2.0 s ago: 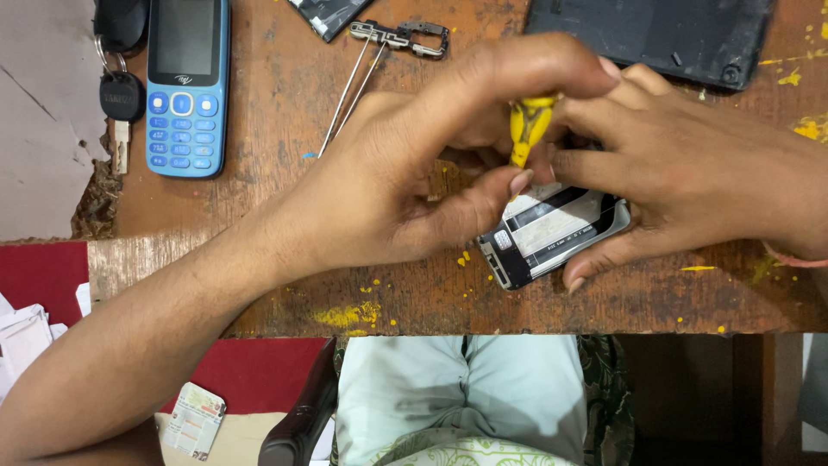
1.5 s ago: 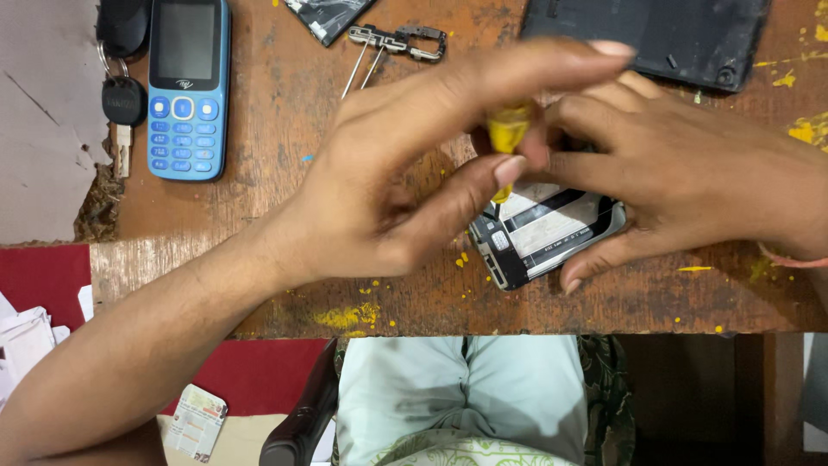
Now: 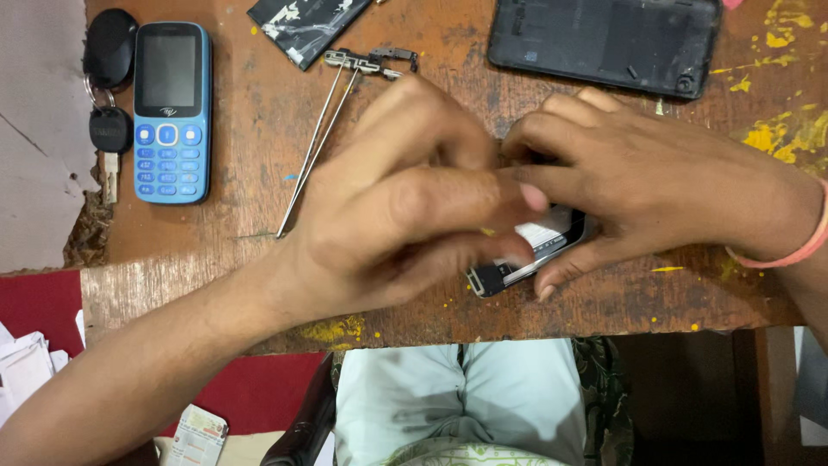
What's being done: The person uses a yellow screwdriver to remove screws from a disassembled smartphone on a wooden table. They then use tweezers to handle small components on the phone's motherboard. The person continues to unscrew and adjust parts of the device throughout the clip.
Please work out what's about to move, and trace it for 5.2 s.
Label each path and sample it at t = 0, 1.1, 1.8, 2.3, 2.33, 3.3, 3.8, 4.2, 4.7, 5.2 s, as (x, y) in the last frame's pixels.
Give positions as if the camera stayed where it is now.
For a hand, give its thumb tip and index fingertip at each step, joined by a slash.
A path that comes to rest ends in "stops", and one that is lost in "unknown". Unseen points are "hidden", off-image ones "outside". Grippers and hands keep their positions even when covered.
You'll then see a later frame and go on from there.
yellow screwdriver: (489, 230) hidden (491, 197) (484, 212) (485, 207) (379, 78) (373, 64) (365, 57) (355, 49) (388, 91)
left hand: (511, 250)/(512, 200) (486, 225)/(560, 189) (505, 224)/(528, 186) (504, 269)/(533, 176) (506, 260)/(533, 175) (359, 106)/(348, 83) (387, 83)/(383, 58) unknown
right hand: (559, 296)/(516, 188) (559, 273)/(524, 171) (554, 235)/(526, 191) (549, 226)/(528, 184) (549, 226)/(526, 184) (556, 222)/(514, 185) (618, 71)/(624, 40) unknown

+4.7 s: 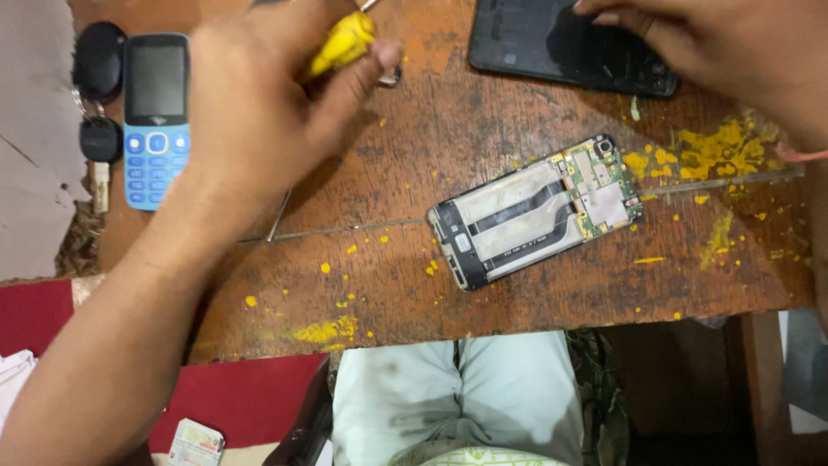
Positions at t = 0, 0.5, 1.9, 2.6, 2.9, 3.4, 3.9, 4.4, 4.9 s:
yellow screwdriver: (330, 52) (365, 93) (368, 108) (383, 112) (384, 113) (387, 115) stops
left hand: (373, 62)/(349, 37) (380, 107)/(379, 82) (384, 121)/(386, 86) (383, 126)/(384, 98) (389, 129)/(384, 98) (393, 134)/(383, 101) (399, 135)/(385, 102) stops
right hand: (610, 28)/(604, 20) (553, 33)/(547, 16) (528, 91)/(535, 67) (482, 225)/(475, 205) (471, 214)/(460, 192) (470, 217)/(448, 194) (492, 216)/(448, 195) (468, 218)/(449, 194) (487, 211)/(445, 194)

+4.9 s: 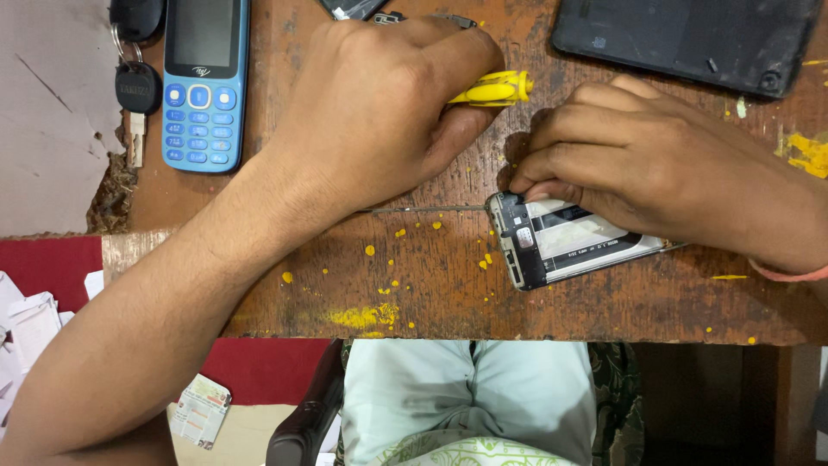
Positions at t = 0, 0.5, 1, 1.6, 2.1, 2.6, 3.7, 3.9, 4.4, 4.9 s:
yellow screwdriver: (477, 92) (474, 93) (487, 82) (510, 63) (515, 62) (522, 72) (541, 110) (540, 109) (544, 119) (555, 135)
left hand: (489, 111)/(479, 73) (486, 111)/(480, 72) (463, 27)/(460, 21) (539, 115)/outside (541, 107)/outside (547, 112)/outside (514, 166)/(583, 50) (524, 155)/(586, 55) (549, 133)/(595, 49) (538, 157)/(580, 93)
right hand: (563, 206)/(520, 183) (577, 204)/(518, 180) (563, 202)/(519, 180) (563, 216)/(535, 180) (578, 215)/(526, 180) (579, 212)/(531, 180) (571, 204)/(541, 171) (569, 206)/(538, 176) (555, 211)/(532, 175) (566, 210)/(536, 178)

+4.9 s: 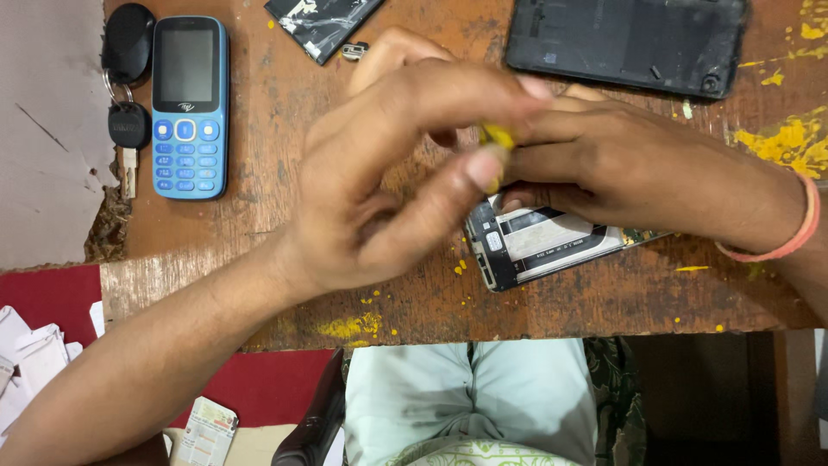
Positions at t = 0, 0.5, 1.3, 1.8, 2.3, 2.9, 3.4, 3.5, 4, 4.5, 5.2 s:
yellow screwdriver: (495, 149) (493, 154) (503, 145) (505, 169) (507, 159) (505, 177) (508, 165) (509, 162) (512, 151) (438, 78) (415, 72)
left hand: (484, 169)/(512, 112) (520, 182)/(528, 104) (506, 182)/(524, 112) (531, 198)/(535, 111) (526, 188)/(544, 126) (519, 184)/(560, 116) (538, 201)/(583, 137) (535, 196)/(583, 141) (479, 191)/(531, 117) (432, 124)/(418, 25) (407, 86)/(382, 58)
right hand: (534, 213)/(502, 185) (526, 214)/(496, 183) (532, 212)/(503, 185) (524, 218)/(497, 175) (627, 200)/(563, 171) (623, 35)/(615, 16) (582, 33)/(581, 17) (579, 36)/(580, 22) (569, 11)/outside (521, 172)/(528, 148) (490, 215)/(468, 188)

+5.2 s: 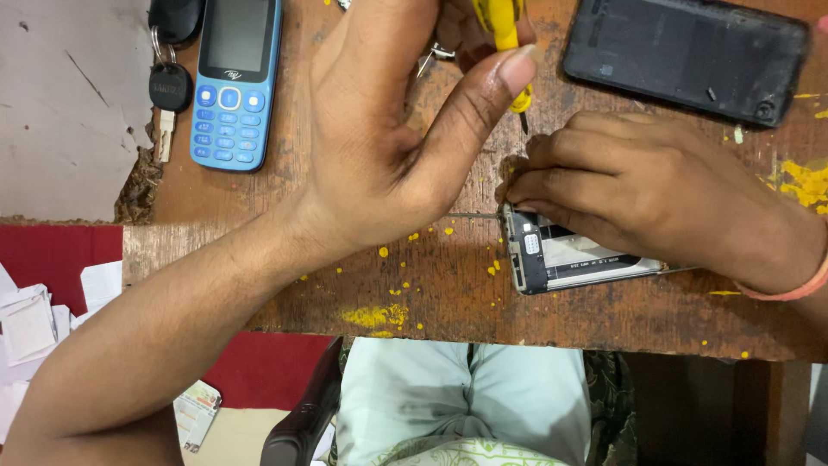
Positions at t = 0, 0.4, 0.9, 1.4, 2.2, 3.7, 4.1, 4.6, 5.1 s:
yellow screwdriver: (510, 54) (512, 56) (518, 61) (528, 98) (536, 106) (543, 128) (557, 131) (539, 131) (550, 133)
left hand: (494, 69)/(482, 36) (495, 80)/(488, 36) (501, 82)/(494, 40) (500, 119)/(522, 58) (525, 121)/(581, 53) (555, 156)/(596, 85) (574, 159)/(598, 74) (558, 162)/(609, 67) (550, 149)/(596, 83)
right hand: (536, 214)/(518, 184) (539, 215)/(520, 188) (530, 211)/(522, 189) (547, 218)/(528, 188) (552, 215)/(523, 186) (553, 216)/(531, 183) (556, 214)/(535, 180) (566, 212)/(530, 182) (564, 214)/(530, 184)

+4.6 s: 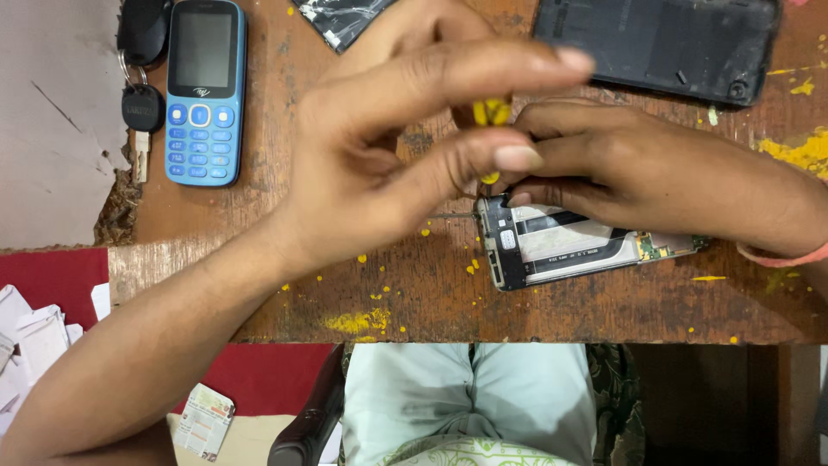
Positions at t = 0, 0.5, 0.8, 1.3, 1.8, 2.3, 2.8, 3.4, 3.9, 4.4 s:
yellow screwdriver: (490, 129) (500, 132) (498, 138) (509, 138) (519, 118) (535, 153) (537, 168) (514, 154) (529, 188) (525, 192)
opened smartphone with exposed motherboard: (593, 229) (596, 232) (598, 232) (601, 234) (605, 228) (601, 237) (598, 239) (592, 240) (595, 248) (603, 255)
left hand: (513, 159)/(550, 62) (502, 147)/(538, 79) (509, 157)/(538, 92) (498, 131)/(543, 75) (516, 150)/(554, 50) (536, 180)/(580, 113) (537, 192)/(582, 138) (540, 195)/(580, 127) (541, 213)/(586, 169) (520, 198)/(595, 163)
right hand: (544, 206)/(506, 179) (542, 208)/(506, 180) (541, 211)/(502, 184) (541, 211)/(509, 185) (544, 210)/(527, 180) (545, 214)/(534, 180) (539, 217)/(531, 172) (542, 214)/(534, 174) stops

